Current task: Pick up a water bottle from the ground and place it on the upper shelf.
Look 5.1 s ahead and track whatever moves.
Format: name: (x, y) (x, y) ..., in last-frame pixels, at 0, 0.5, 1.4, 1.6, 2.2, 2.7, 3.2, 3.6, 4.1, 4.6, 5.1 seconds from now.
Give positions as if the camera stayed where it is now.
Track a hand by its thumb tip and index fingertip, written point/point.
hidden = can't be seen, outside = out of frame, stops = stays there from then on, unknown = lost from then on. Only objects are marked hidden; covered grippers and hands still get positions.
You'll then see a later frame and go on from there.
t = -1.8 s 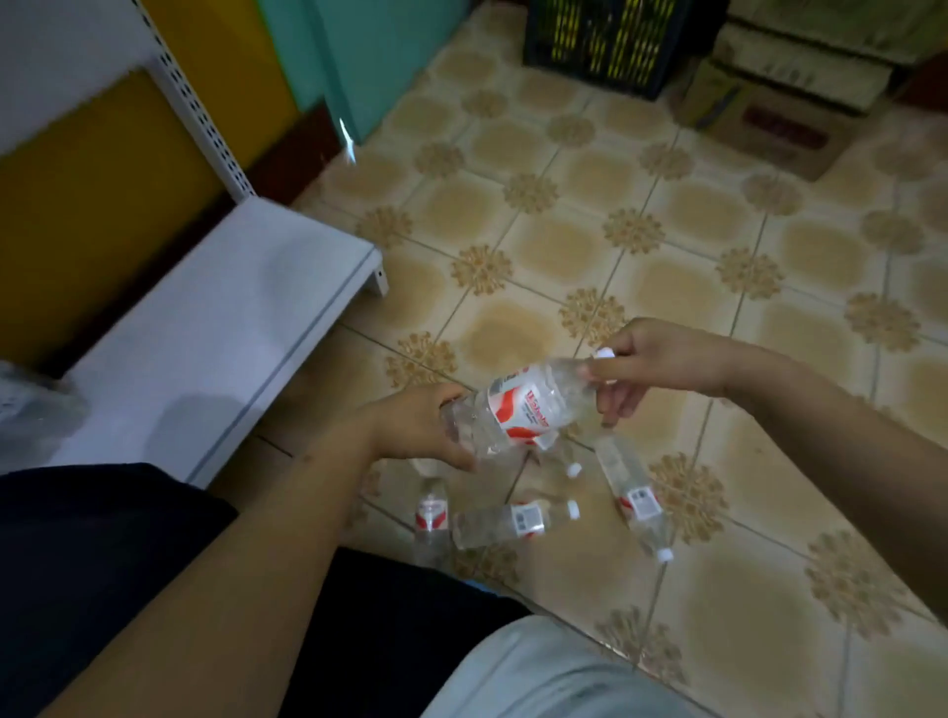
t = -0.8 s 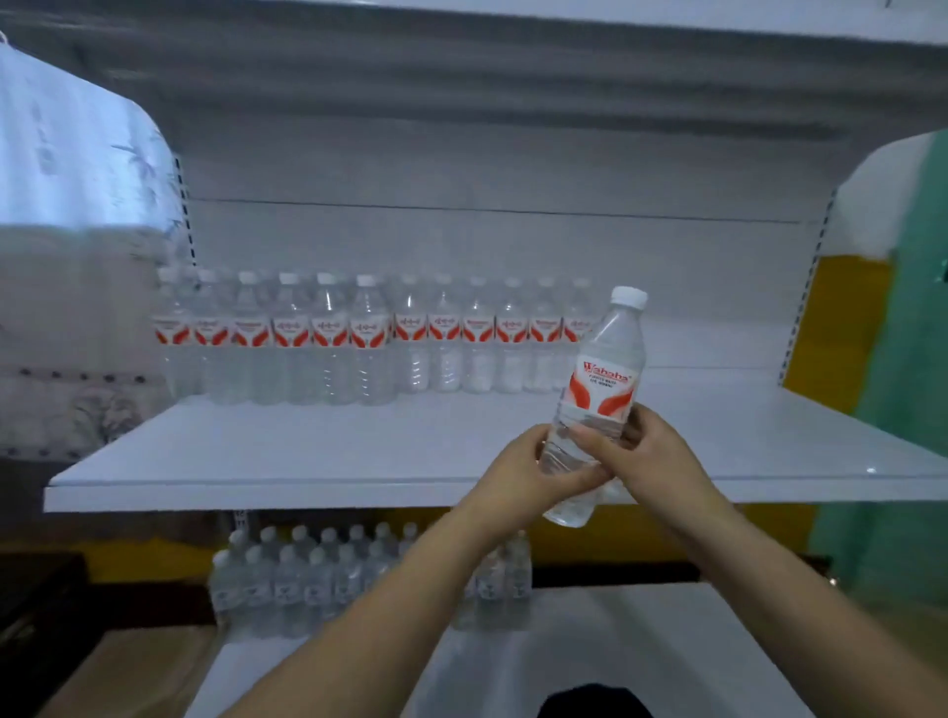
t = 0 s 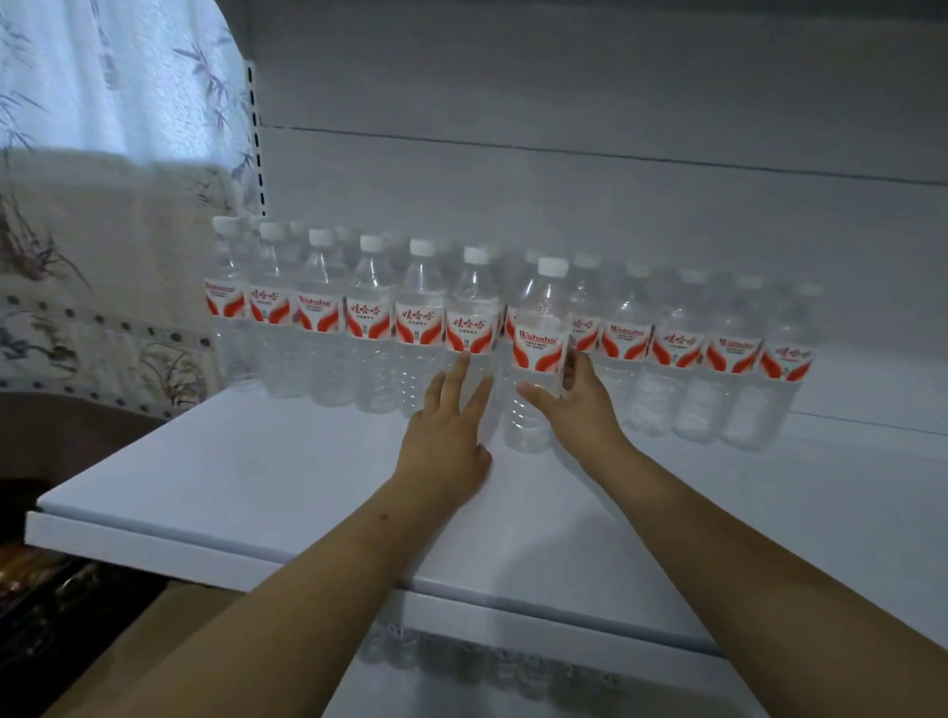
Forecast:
clear water bottle with red and white label: (538, 355) (522, 348) stops
clear water bottle with red and white label: outside outside outside outside outside outside hidden hidden outside (759, 455) (578, 373)
left hand: (487, 444)/(486, 369) (485, 353)/(527, 297) outside/(935, 422) outside outside outside outside unknown
right hand: (517, 385)/(550, 349) (497, 405)/(525, 388) outside/(922, 662) outside unknown

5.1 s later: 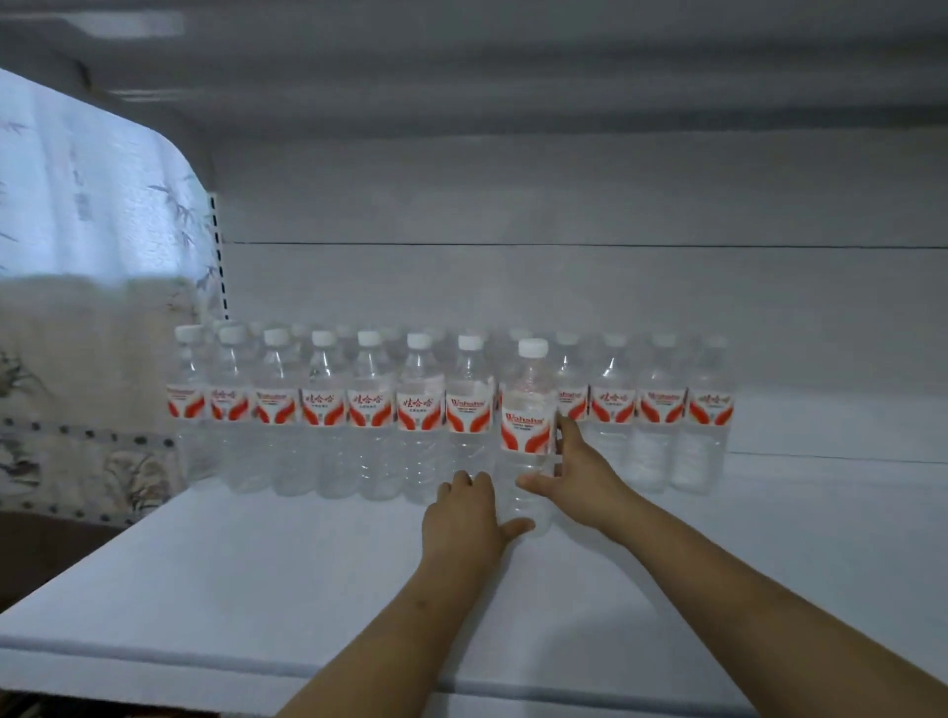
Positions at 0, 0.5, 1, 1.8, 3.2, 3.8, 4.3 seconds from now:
clear water bottle with red and white label: (527, 435) (520, 416) (518, 416) hidden hidden hidden (517, 421)
left hand: (531, 514)/(488, 488) (519, 500)/(523, 469) (500, 528)/(502, 473) outside outside unknown
right hand: (512, 476)/(541, 408) (507, 454)/(532, 413) (515, 413)/(535, 409) outside outside unknown

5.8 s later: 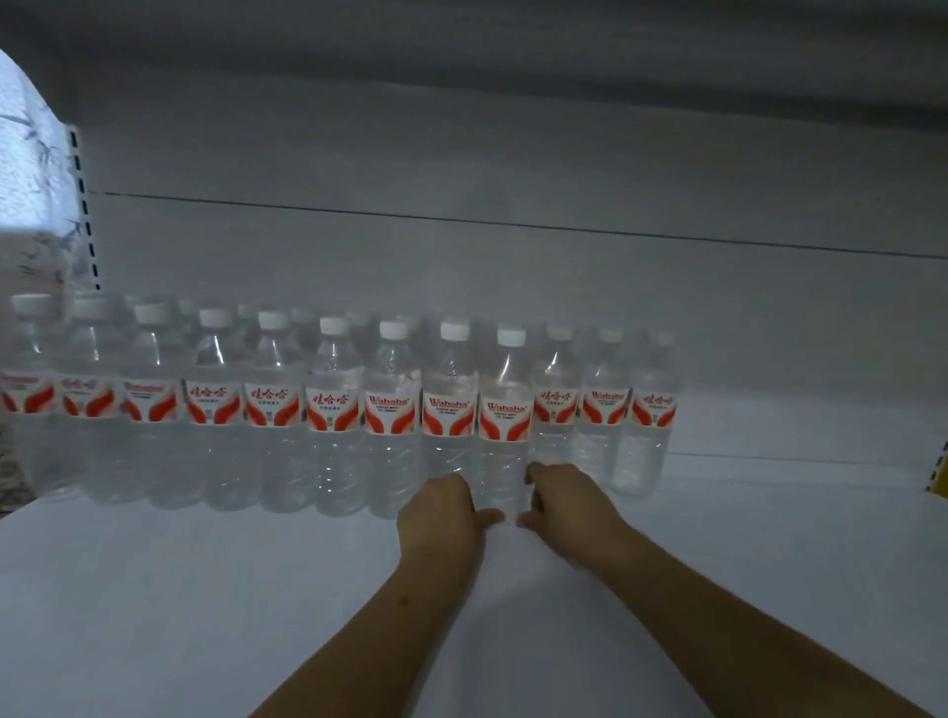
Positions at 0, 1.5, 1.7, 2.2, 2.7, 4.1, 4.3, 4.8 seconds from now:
clear water bottle with red and white label: (505, 422) hidden hidden hidden hidden (544, 467) (544, 467) hidden
clear water bottle with red and white label: outside outside outside outside outside outside (827, 673) (593, 471)
right hand: (512, 511)/(514, 476) outside outside unknown

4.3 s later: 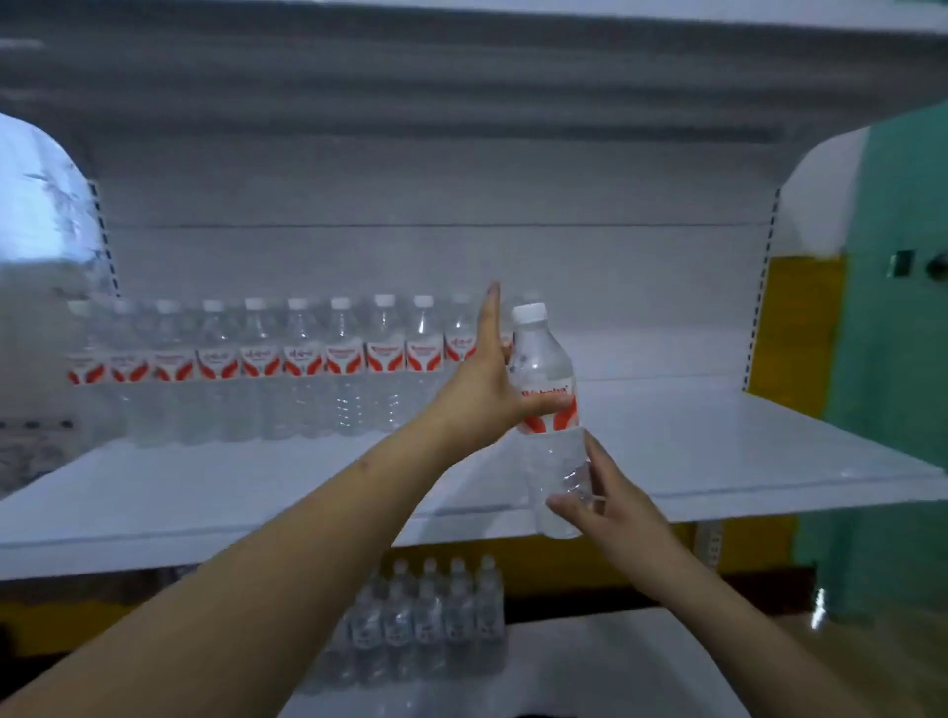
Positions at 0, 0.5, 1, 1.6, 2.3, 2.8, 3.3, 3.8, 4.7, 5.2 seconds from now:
clear water bottle with red and white label: (550, 422) (475, 375) (460, 361) hidden hidden hidden hidden hidden (457, 359) (457, 359)
clear water bottle with red and white label: outside outside outside outside outside outside outside outside (715, 453) (542, 378)
left hand: (572, 400)/(508, 288) (484, 363)/(476, 286) (464, 352)/(453, 285) (513, 337)/(497, 272) outside outside outside outside (711, 538)/(687, 504) (555, 446)/(530, 423)
right hand: (547, 490)/(564, 419) (460, 421)/(474, 387) (451, 405)/(466, 390) (503, 426)/(515, 404) outside outside outside outside (750, 354)/(755, 362) (516, 364)/(546, 307)

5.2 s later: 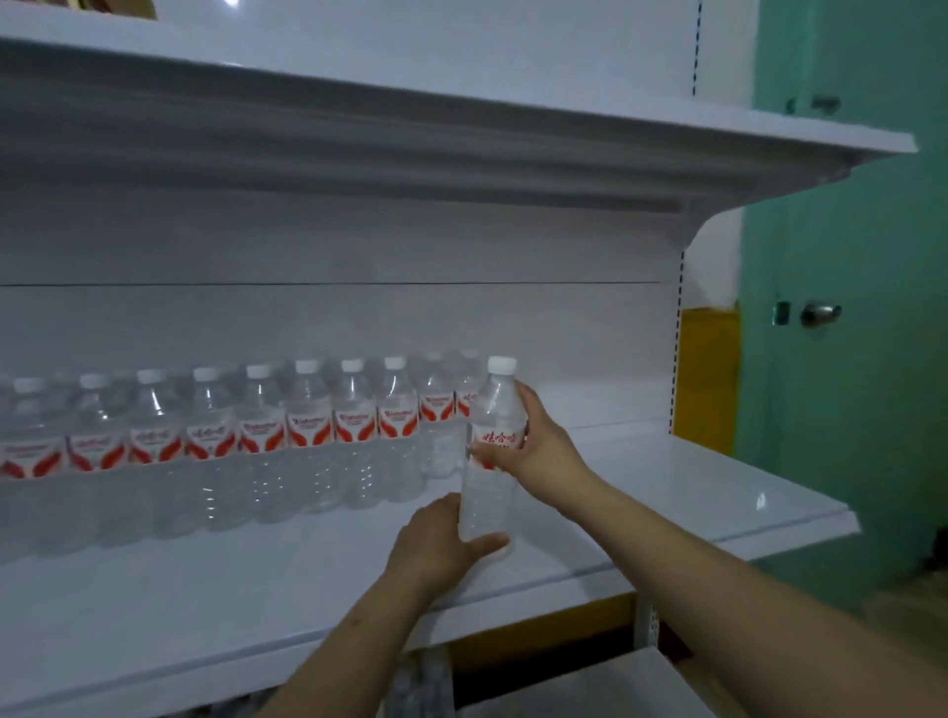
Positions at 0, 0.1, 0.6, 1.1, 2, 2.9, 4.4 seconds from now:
clear water bottle with red and white label: (493, 452) (480, 447) (457, 414) (434, 412) hidden hidden (443, 425)
left hand: (513, 531)/(484, 501) (500, 522)/(467, 500) (466, 489)/(449, 477) (417, 491)/(450, 466) outside outside outside/(832, 697)
right hand: (469, 445)/(496, 380) (458, 446)/(483, 392) (441, 430)/(461, 378) (428, 434)/(440, 409) outside unknown

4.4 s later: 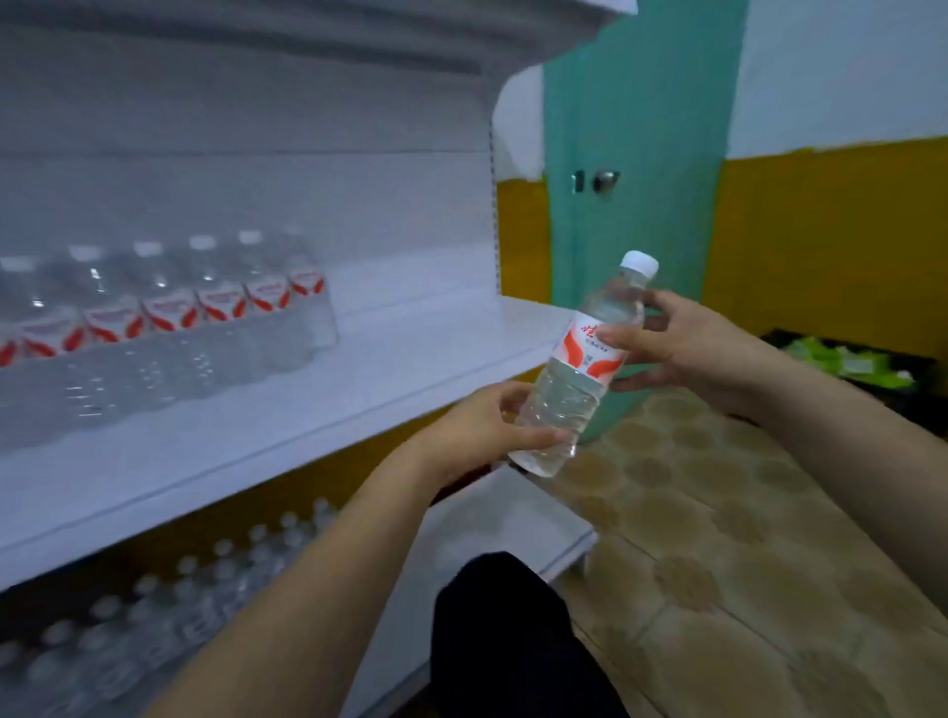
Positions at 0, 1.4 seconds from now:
clear water bottle with red and white label: (581, 367) (307, 286)
left hand: (573, 438)/(552, 401) (313, 268)/(298, 215)
right hand: (598, 333)/(601, 303) (320, 351)/(329, 340)

